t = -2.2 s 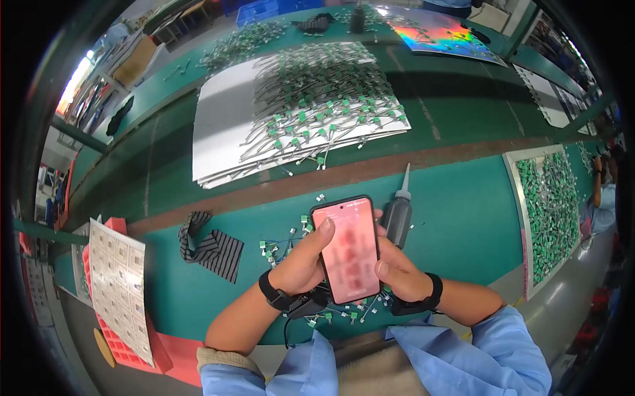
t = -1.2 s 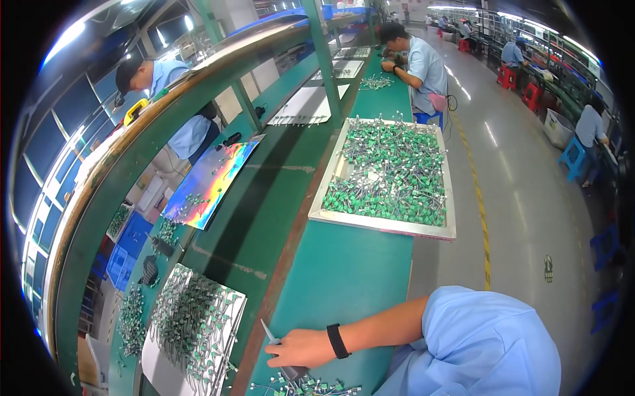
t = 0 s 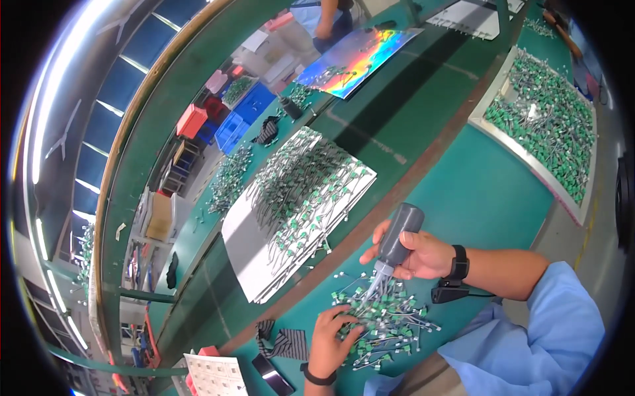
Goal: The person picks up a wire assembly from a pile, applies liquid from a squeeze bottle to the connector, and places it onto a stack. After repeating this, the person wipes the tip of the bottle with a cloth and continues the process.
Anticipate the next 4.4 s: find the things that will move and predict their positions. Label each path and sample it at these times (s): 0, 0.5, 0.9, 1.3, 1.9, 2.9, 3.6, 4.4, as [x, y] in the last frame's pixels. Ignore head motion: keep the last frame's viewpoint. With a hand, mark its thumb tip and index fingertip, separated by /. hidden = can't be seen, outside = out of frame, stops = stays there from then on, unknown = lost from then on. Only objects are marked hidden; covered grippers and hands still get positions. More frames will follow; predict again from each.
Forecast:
dark squeeze bottle with nozzle: [397, 241] [391, 248] [387, 280] [382, 299] [382, 292] [383, 314] stops
wire assembly with green connector: hidden hidden [363, 318] [368, 315] [347, 319] [377, 329] [372, 324] [378, 327]
left hand: [359, 329]/[352, 315] [350, 328]/[349, 319] [350, 330]/[351, 319] [368, 325]/[366, 313] [338, 320]/[340, 312] [380, 334]/[381, 316] [378, 329]/[384, 322] [377, 331]/[384, 327]
right hand: [409, 232]/[380, 240] [395, 253]/[380, 242] [390, 308]/[375, 272] [382, 323]/[365, 298] [382, 322]/[369, 293] [387, 331]/[370, 316] [383, 321]/[368, 307] [385, 328]/[373, 306]

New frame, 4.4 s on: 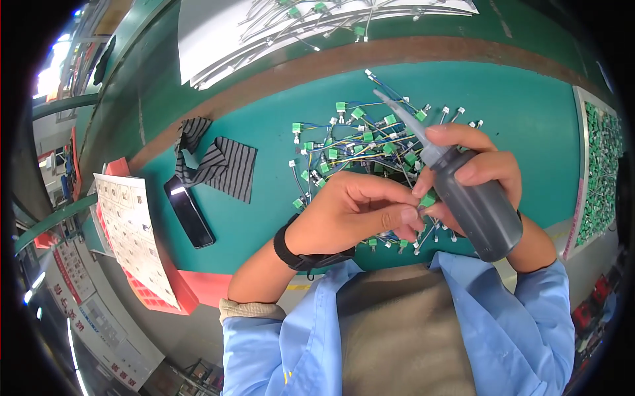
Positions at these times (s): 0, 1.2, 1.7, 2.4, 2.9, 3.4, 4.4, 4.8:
dark squeeze bottle with nozzle: [468, 195] [495, 250] [496, 249] [497, 250] [495, 252] [497, 250] [518, 237] [472, 207]
wire assembly with green connector: [423, 210] [379, 167] [377, 167] [378, 167] [377, 166] [378, 165] [375, 165] [430, 205]
left hand: [409, 212]/[419, 208] [376, 173]/[376, 173] [376, 175]/[376, 173] [376, 175]/[376, 175] [375, 174]/[377, 176] [376, 175]/[378, 175] [373, 176]/[385, 176] [413, 208]/[424, 212]
right hand: [431, 217]/[462, 178] [449, 288]/[500, 222] [452, 286]/[500, 222] [452, 285]/[499, 220] [452, 286]/[496, 221] [451, 285]/[498, 220] [466, 268]/[526, 217] [441, 212]/[468, 198]

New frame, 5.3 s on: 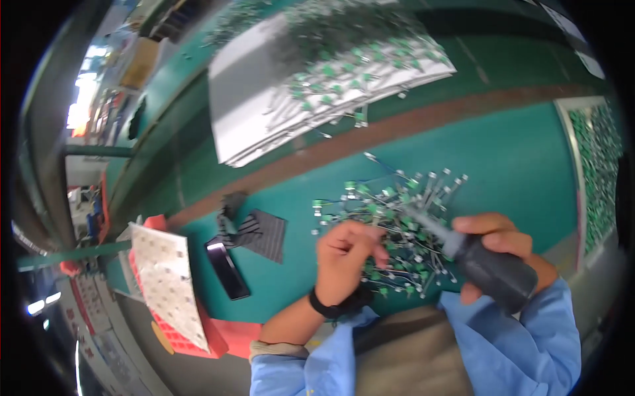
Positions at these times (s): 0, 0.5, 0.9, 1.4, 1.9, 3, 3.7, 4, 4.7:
dark squeeze bottle with nozzle: [485, 265] [464, 283] [463, 283] [464, 283] [459, 282] [470, 269] [479, 243] [468, 236] [465, 242]
wire assembly with green connector: [376, 228] [382, 229] [380, 227] [380, 227] [376, 225] [281, 82] hidden hidden hidden
wire assembly with green connector: hidden hidden hidden hidden hidden hidden [363, 201] [406, 236] [419, 245]
left hand: [371, 231]/[379, 232] [380, 237]/[383, 239] [380, 238]/[381, 238] [377, 234]/[380, 241] [373, 233]/[379, 236] [278, 80]/[274, 72] [353, 210]/[358, 194] [393, 239]/[395, 217] [406, 249]/[403, 193]
right hand: [451, 281]/[491, 228] [431, 308]/[456, 258] [430, 307]/[453, 258] [431, 305]/[454, 260] [429, 303]/[451, 258] [431, 294]/[472, 248] [441, 268]/[482, 222] [434, 247]/[462, 226] [436, 253]/[456, 244]

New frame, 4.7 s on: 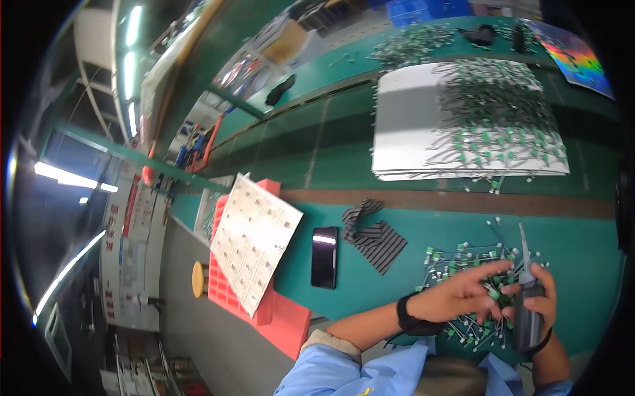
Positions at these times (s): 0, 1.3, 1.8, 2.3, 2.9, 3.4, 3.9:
dark squeeze bottle with nozzle: [529, 309] [534, 322] [527, 337] [527, 337] [527, 339] [528, 339] [537, 320]
wire assembly with green connector: [498, 300] [477, 274] [480, 278] [479, 278] [478, 279] [478, 279] [486, 299]
left hand: [489, 299]/[502, 255] [473, 281]/[473, 286] stops
right hand: [504, 313]/[525, 306] [505, 352]/[540, 298] [491, 359]/[530, 311] [492, 357]/[530, 311] [492, 359]/[531, 315] [493, 358]/[532, 314] [507, 334]/[539, 318]

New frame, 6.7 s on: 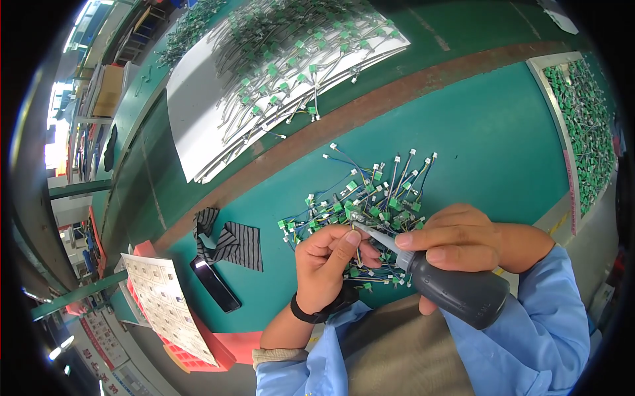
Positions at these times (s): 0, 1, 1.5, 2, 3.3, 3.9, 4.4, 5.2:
dark squeeze bottle with nozzle: [449, 283] [458, 273] [451, 267] [470, 256] [428, 228] [435, 237] [433, 232] [451, 289]
wire assembly with green connector: [355, 232] [305, 216] [212, 86] hidden hidden hidden hidden hidden
wire assembly with green connector: hidden hidden hidden hidden [399, 243] [398, 239] [404, 248] [355, 226]
left hand: [351, 237]/[366, 235] [303, 222]/[318, 220] [206, 84]/[207, 83] [223, 88]/[221, 82] [399, 251]/[401, 246] [391, 242]/[403, 235] [399, 255]/[404, 255] [360, 237]/[361, 235]
right hand: [418, 312]/[432, 256] [419, 298]/[444, 247] [413, 294]/[440, 239] [425, 278]/[468, 230] [402, 232]/[417, 223] [405, 243]/[427, 232] [406, 241]/[425, 221] [423, 320]/[435, 268]

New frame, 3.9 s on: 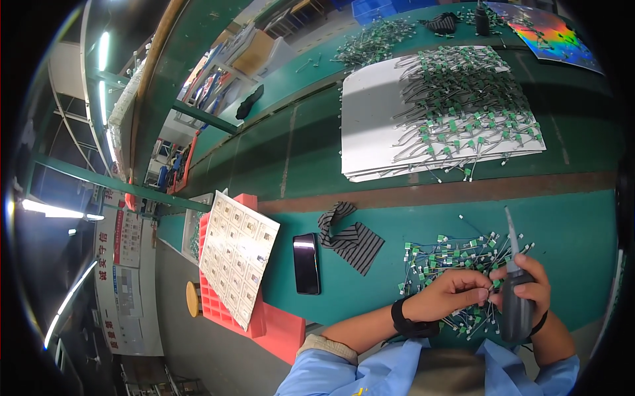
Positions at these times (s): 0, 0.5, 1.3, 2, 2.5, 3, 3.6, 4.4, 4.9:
dark squeeze bottle with nozzle: [517, 297] [518, 293] [514, 333] [516, 335] [518, 335] [518, 334] [527, 305] [516, 335] [516, 336]
wire assembly with green connector: [492, 291] [493, 299] [466, 271] stops
left hand: [485, 292]/[494, 291] [485, 304]/[487, 306] [465, 280]/[467, 279] [465, 281]/[464, 281] [464, 281]/[463, 281] [466, 281]/[465, 279] [467, 278]/[473, 281] [465, 278]/[469, 277] [465, 279]/[467, 279]
right hand: [494, 296]/[517, 289] [496, 295]/[519, 281] [483, 355]/[516, 310] [483, 355]/[517, 311] [485, 354]/[518, 310] [486, 354]/[520, 309] [490, 327]/[533, 291] [482, 354]/[520, 310] [483, 356]/[520, 311]

